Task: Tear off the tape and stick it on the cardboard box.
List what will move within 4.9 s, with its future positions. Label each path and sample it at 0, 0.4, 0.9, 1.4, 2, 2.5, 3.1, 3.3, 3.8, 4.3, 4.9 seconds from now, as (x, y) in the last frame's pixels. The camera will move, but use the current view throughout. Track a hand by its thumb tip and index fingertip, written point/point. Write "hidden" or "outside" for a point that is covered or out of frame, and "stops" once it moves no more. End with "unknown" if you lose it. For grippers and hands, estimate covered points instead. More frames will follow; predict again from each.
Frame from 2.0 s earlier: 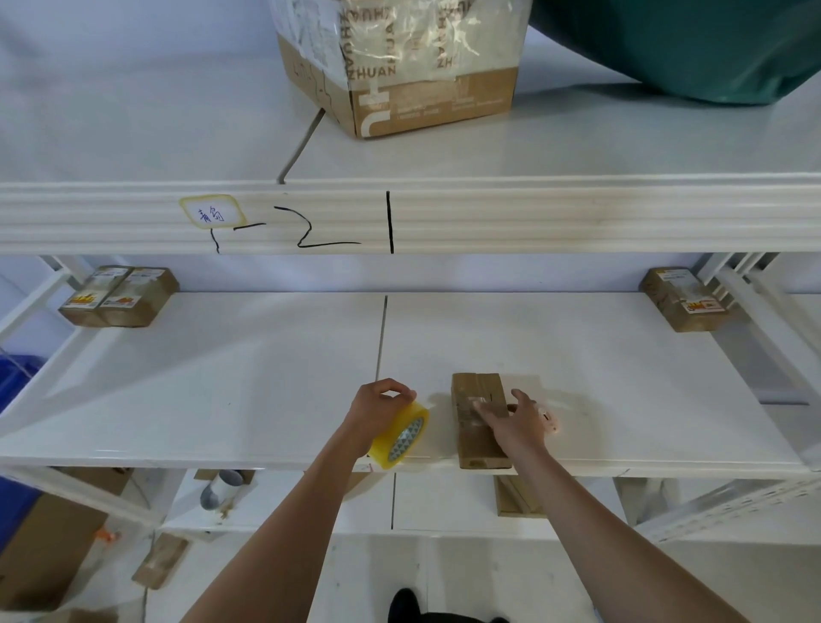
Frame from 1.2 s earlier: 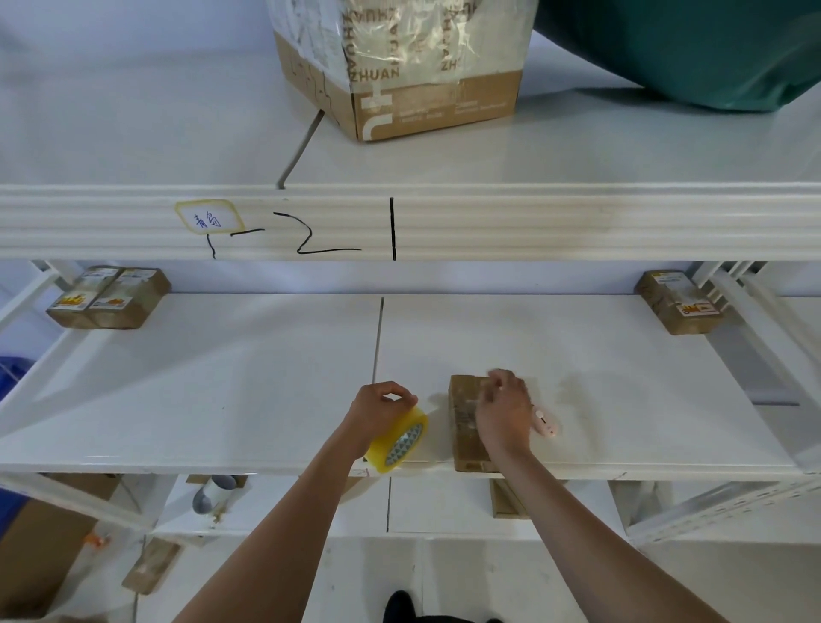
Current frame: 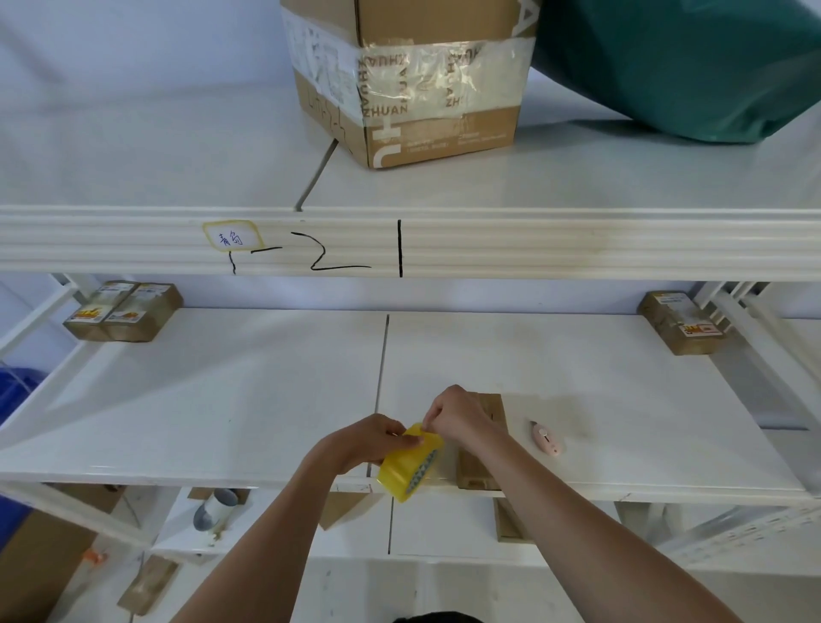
yellow roll of packing tape: (409, 464) (410, 438) (420, 434) (398, 444) (410, 440) (413, 439) (410, 439) (413, 439) (419, 441) stops
left hand: (422, 439)/(413, 445) (429, 413)/(410, 427) (437, 397)/(416, 418) (437, 415)/(399, 424) (461, 425)/(417, 418) (460, 426)/(418, 415) (454, 427)/(417, 413) (456, 427)/(419, 411) stops
right hand: (427, 425)/(425, 428) (457, 408)/(440, 414) (474, 392)/(466, 398) (492, 406)/(492, 417) (509, 419)/(512, 421) (523, 428)/(506, 431) (509, 423)/(516, 403) (507, 424)/(517, 406) (508, 426)/(525, 422) (517, 434)/(508, 432) (512, 447)/(516, 437)

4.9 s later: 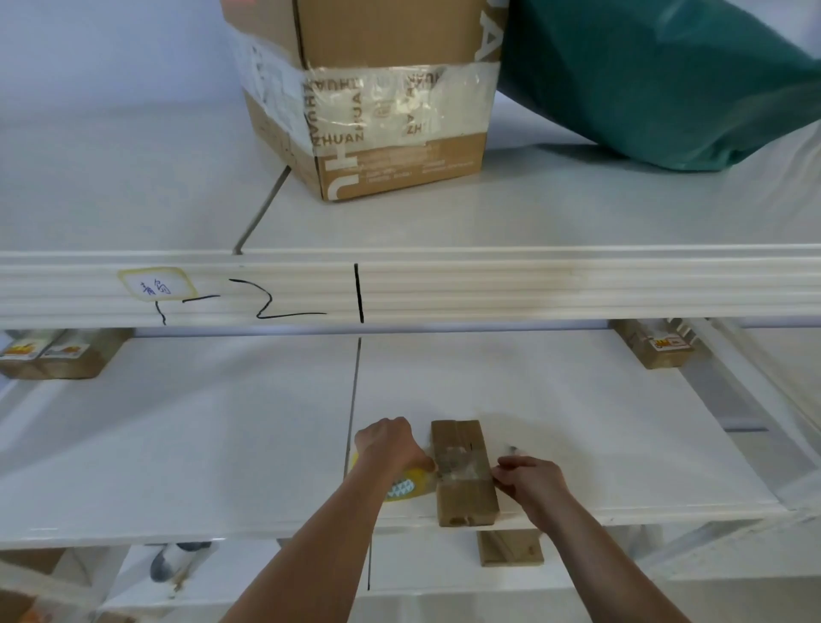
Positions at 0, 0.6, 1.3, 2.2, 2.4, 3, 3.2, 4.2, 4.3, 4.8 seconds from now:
yellow roll of packing tape: (398, 478) (397, 480) (390, 477) (383, 480) (382, 478) (381, 477) (380, 478) (379, 480) (383, 474) (369, 466)
small oblong cardboard box with shipping label: (463, 473) (463, 473) (463, 473) (463, 473) (463, 473) (463, 473) (463, 473) (460, 471) (462, 467) (464, 451)
left hand: (435, 463)/(401, 444) (435, 465)/(403, 448) (435, 443)/(396, 440) (411, 444)/(382, 465) (411, 443)/(381, 460) (411, 448)/(383, 455) (411, 448)/(383, 454) (419, 447)/(383, 456) (419, 440)/(383, 457) (410, 438)/(370, 446)
right hand: (493, 478)/(496, 467) (494, 476)/(495, 471) (456, 447)/(496, 445) (444, 445)/(495, 444) (444, 444)/(496, 443) (439, 446)/(494, 442) (441, 444)/(494, 442) (433, 460)/(491, 450) (437, 453)/(483, 451) (448, 431)/(480, 434)

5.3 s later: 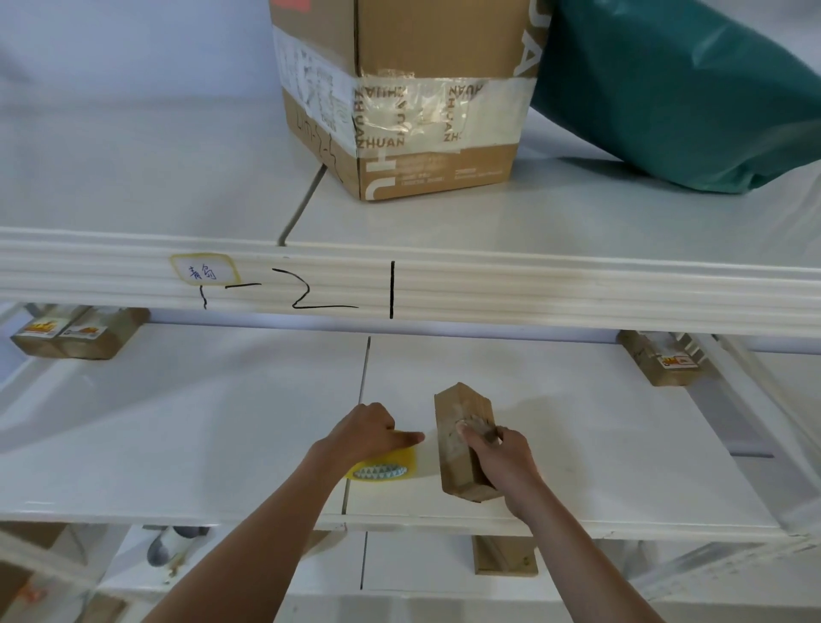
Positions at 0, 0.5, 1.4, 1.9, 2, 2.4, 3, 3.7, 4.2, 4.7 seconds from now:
yellow roll of packing tape: (382, 461) (402, 455) (414, 460) (392, 463) (394, 462) (399, 473) (384, 478) (394, 471) (378, 469) (393, 464)
small oblong cardboard box with shipping label: (467, 442) (462, 436) (477, 447) (472, 442) (467, 437) (465, 443) (449, 448) (469, 446) (465, 431) (460, 431)
left hand: (421, 432)/(385, 448) (436, 424)/(393, 441) (429, 433)/(404, 447) (426, 435)/(394, 447) (429, 433)/(393, 446) (439, 446)/(404, 452) (422, 452)/(395, 460) (417, 447)/(386, 456) (417, 446)/(382, 454) (426, 441)/(396, 446)
right hand: (459, 423)/(475, 433) (467, 416)/(460, 438) (458, 444)/(463, 446) (453, 439)/(458, 441) (452, 435)/(454, 437) (457, 439)/(454, 442) (438, 454)/(442, 442) (463, 451)/(462, 443) (462, 428)/(455, 423) (470, 407)/(448, 414)

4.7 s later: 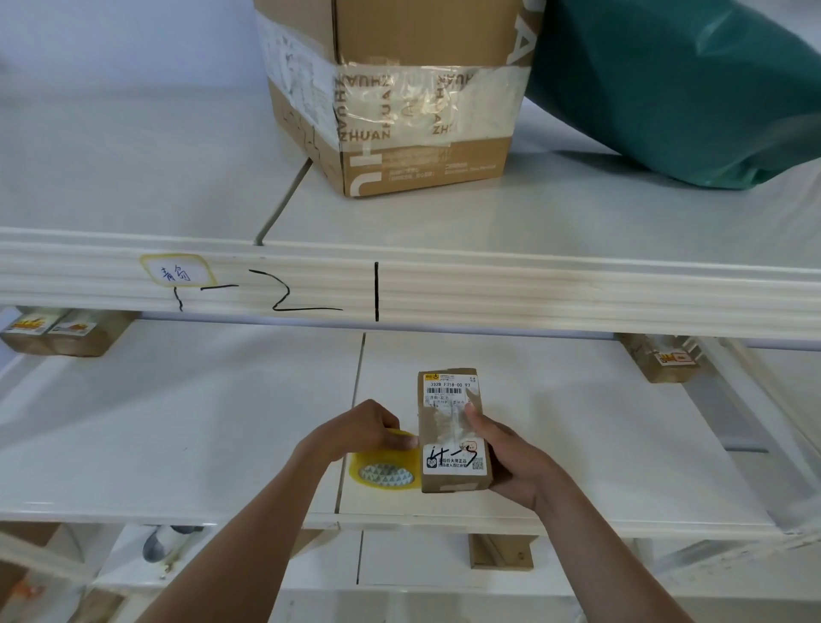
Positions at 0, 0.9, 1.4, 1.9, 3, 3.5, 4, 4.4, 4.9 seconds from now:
yellow roll of packing tape: (386, 464) (395, 468) (393, 476) (375, 470) (391, 462) (401, 458) (370, 452) (379, 452) (388, 463)
small oblong cardboard box with shipping label: (454, 430) (461, 449) (467, 459) (470, 452) (455, 450) (470, 448) (472, 439) (468, 435) (457, 437)
left hand: (420, 440)/(389, 445) (431, 447)/(397, 456) (422, 450)/(400, 461) (415, 446)/(385, 454) (436, 441)/(400, 449) (419, 441)/(392, 447) (408, 434)/(375, 441) (416, 431)/(381, 441) (420, 438)/(394, 450)
right hand: (464, 407)/(442, 413) (432, 444)/(454, 439) (445, 456)/(461, 451) (453, 449)/(463, 438) (426, 446)/(446, 440) (456, 453)/(463, 446) (462, 445)/(461, 434) (463, 440)/(457, 427) (463, 440)/(450, 424)

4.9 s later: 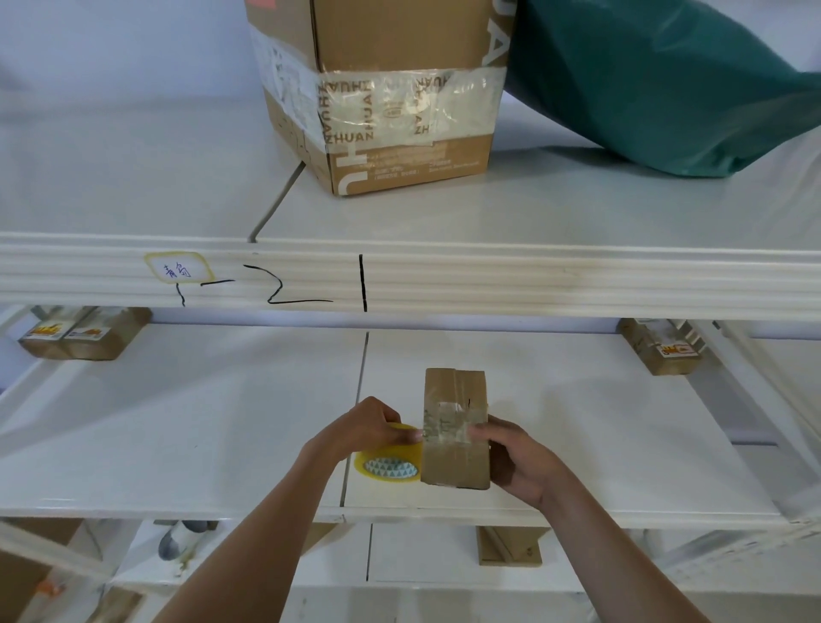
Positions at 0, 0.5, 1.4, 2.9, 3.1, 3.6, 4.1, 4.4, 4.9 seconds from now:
yellow roll of packing tape: (390, 456) (386, 454) (374, 451) (389, 466) (394, 461) (389, 467) (385, 462) (386, 466) (376, 465)
small oblong cardboard box with shipping label: (455, 429) (454, 438) (463, 427) (461, 454) (462, 443) (465, 455) (466, 454) (463, 459) (464, 443)
left hand: (421, 431)/(396, 444) (430, 437)/(397, 441) (409, 431)/(368, 442) (423, 435)/(396, 447) (424, 433)/(395, 444) (421, 441)/(386, 446) (419, 437)/(387, 444) (417, 436)/(384, 448) (415, 435)/(378, 447)
right hand: (461, 431)/(449, 417) (439, 427)/(457, 432) (445, 433)/(469, 419) (447, 459)/(446, 440) (451, 448)/(451, 434) (445, 447)/(456, 438) (444, 432)/(460, 435) (441, 446)/(457, 443) (446, 438)/(457, 425)

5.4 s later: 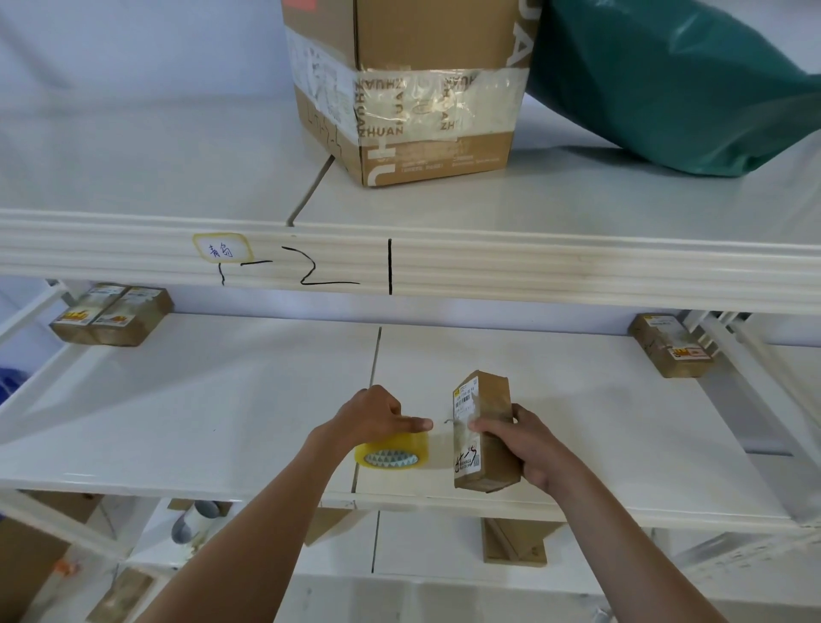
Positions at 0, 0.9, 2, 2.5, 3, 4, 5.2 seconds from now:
yellow roll of packing tape: (391, 446) (397, 456) (400, 450) (406, 450) (409, 456) (403, 441) (385, 451)
small oblong cardboard box with shipping label: (485, 432) (504, 432) (466, 429) (469, 440) (476, 436) (459, 416) (468, 424)
left hand: (430, 420)/(388, 431) (431, 432)/(408, 440) (432, 427)/(414, 434) (445, 434)/(423, 436) (427, 431)/(399, 446) (435, 419)/(405, 431) (421, 425)/(386, 437)
right hand: (467, 425)/(481, 412) (498, 426)/(491, 415) (486, 426)/(471, 422) (447, 435)/(473, 430) (461, 444)/(482, 425) (459, 419)/(443, 418) (468, 425)/(458, 425)

